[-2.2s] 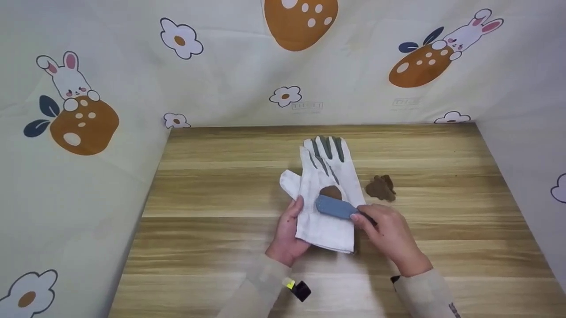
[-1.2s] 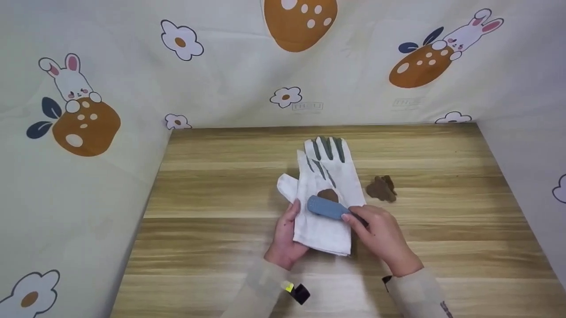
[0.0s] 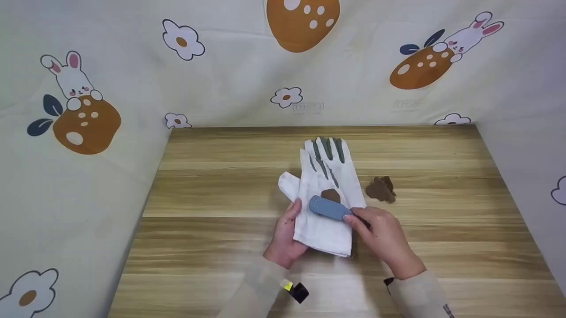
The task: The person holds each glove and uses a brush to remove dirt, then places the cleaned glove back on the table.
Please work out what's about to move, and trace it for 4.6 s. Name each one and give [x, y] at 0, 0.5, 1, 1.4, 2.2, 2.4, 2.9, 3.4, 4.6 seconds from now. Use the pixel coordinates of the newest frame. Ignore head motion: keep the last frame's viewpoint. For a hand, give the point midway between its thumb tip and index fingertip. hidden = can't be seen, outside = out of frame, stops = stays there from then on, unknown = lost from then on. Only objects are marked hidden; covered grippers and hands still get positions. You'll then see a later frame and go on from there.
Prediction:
blue-gray cleaning brush: [337, 211] [345, 211] [338, 208] [350, 206] [342, 208] [344, 209] [345, 206] [341, 212] [345, 209]
right hand: [344, 218] [352, 218] [346, 217] [356, 214] [351, 217] [351, 217] [352, 214] [350, 219] [353, 216]

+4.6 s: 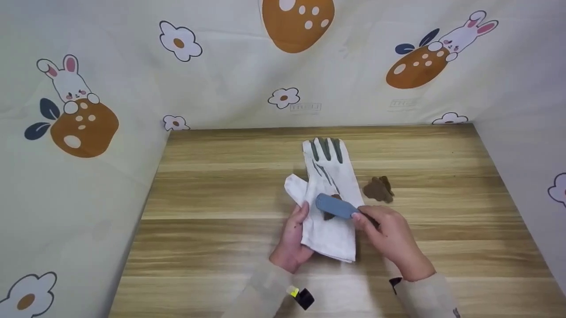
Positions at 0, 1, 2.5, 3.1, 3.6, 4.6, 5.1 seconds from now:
blue-gray cleaning brush: [343, 209] [346, 221] [339, 204] [343, 221] [341, 202] [346, 206] [339, 221]
right hand: [351, 217] [352, 225] [347, 215] [348, 225] [347, 213] [352, 215] [346, 227]

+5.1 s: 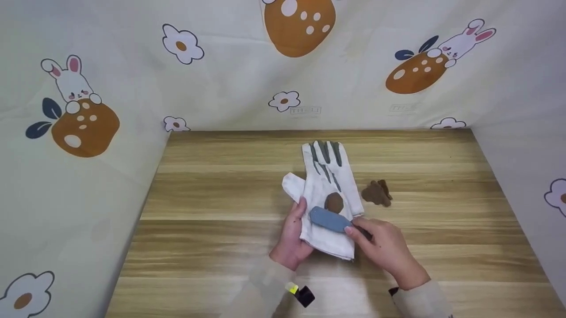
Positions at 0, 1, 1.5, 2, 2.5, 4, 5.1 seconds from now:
blue-gray cleaning brush: [338, 223] [344, 217] [348, 210] [341, 218] [349, 218] [343, 219] [339, 221]
right hand: [345, 230] [349, 225] [352, 220] [346, 225] [356, 225] [350, 225] [346, 227]

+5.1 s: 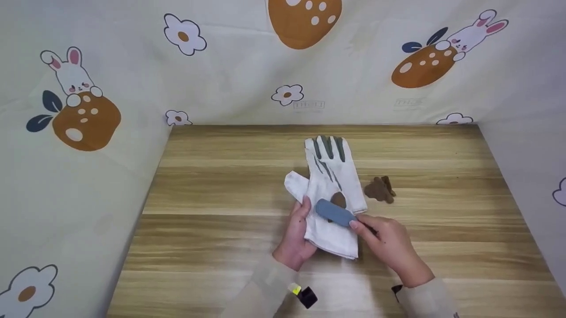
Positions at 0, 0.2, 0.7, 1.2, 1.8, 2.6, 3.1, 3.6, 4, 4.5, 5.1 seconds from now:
blue-gray cleaning brush: [342, 216] [343, 221] [347, 203] [342, 217] [343, 220] [345, 215] [345, 216] [351, 211] [341, 224] [353, 217] [344, 221]
right hand: [349, 223] [349, 227] [355, 213] [348, 225] [349, 228] [351, 224] [353, 224] [356, 220] [350, 231] [362, 224] [354, 228]

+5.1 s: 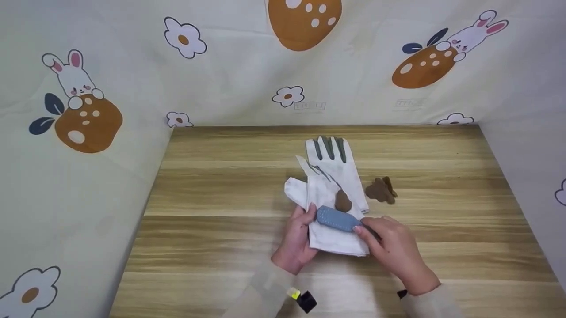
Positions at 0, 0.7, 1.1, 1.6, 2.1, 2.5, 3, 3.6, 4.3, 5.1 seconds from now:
blue-gray cleaning brush: [345, 222] [356, 208] [346, 212] [354, 214] [352, 212] [354, 209] [352, 214] [347, 215] [347, 216] [359, 210]
right hand: [355, 229] [361, 220] [354, 222] [363, 223] [358, 221] [361, 219] [360, 223] [357, 223] [359, 224] [366, 221]

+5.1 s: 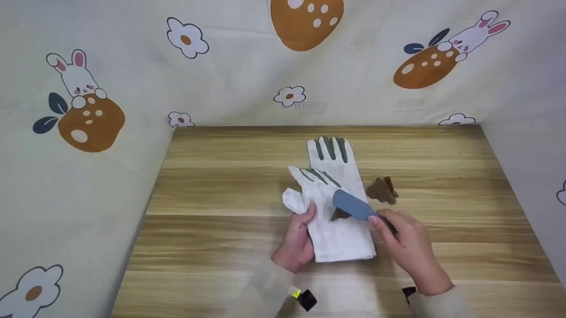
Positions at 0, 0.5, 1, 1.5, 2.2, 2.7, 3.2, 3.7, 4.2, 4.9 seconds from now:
brown dirt patch: [341, 211] [346, 209] [347, 208] [346, 210] [352, 201] [352, 202] [352, 202] [362, 207] [361, 204] [359, 199]

